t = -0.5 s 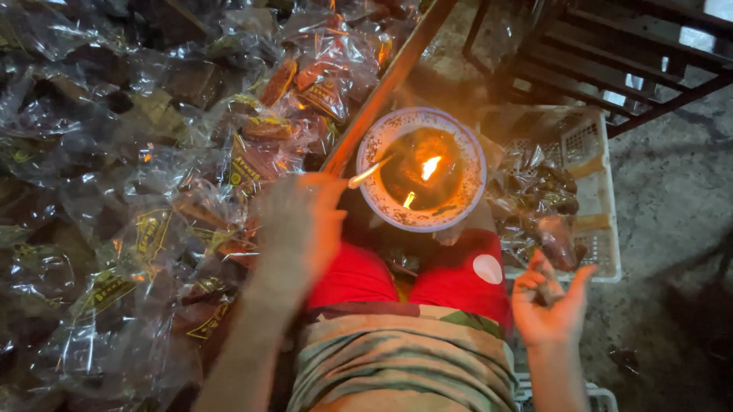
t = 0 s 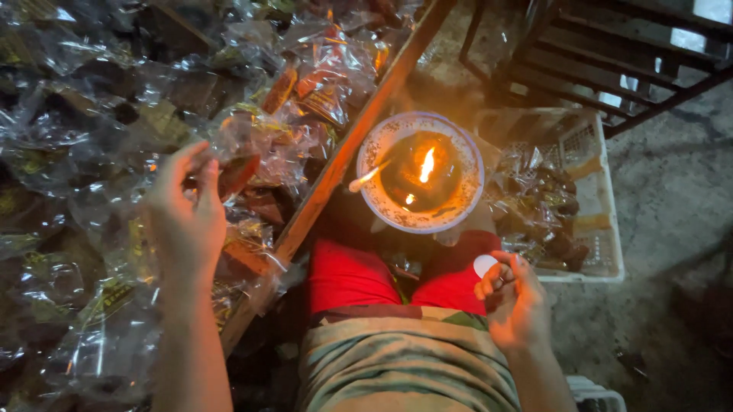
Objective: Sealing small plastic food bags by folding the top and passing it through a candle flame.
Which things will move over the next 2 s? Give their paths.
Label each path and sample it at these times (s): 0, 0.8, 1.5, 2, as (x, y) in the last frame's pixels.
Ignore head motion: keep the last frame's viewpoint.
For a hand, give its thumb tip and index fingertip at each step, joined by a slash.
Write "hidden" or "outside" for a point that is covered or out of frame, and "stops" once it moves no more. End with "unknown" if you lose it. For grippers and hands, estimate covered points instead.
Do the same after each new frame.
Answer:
clear food bag with yellow label: (233, 180) (442, 288) (471, 298) (440, 287)
left hand: (213, 166)/(210, 147) (430, 270)/(433, 271) (444, 298)/(448, 297) (430, 267)/(426, 266)
right hand: (516, 256)/(495, 256) (435, 293)/(441, 259) (499, 255)/(495, 261) (456, 291)/(469, 244)

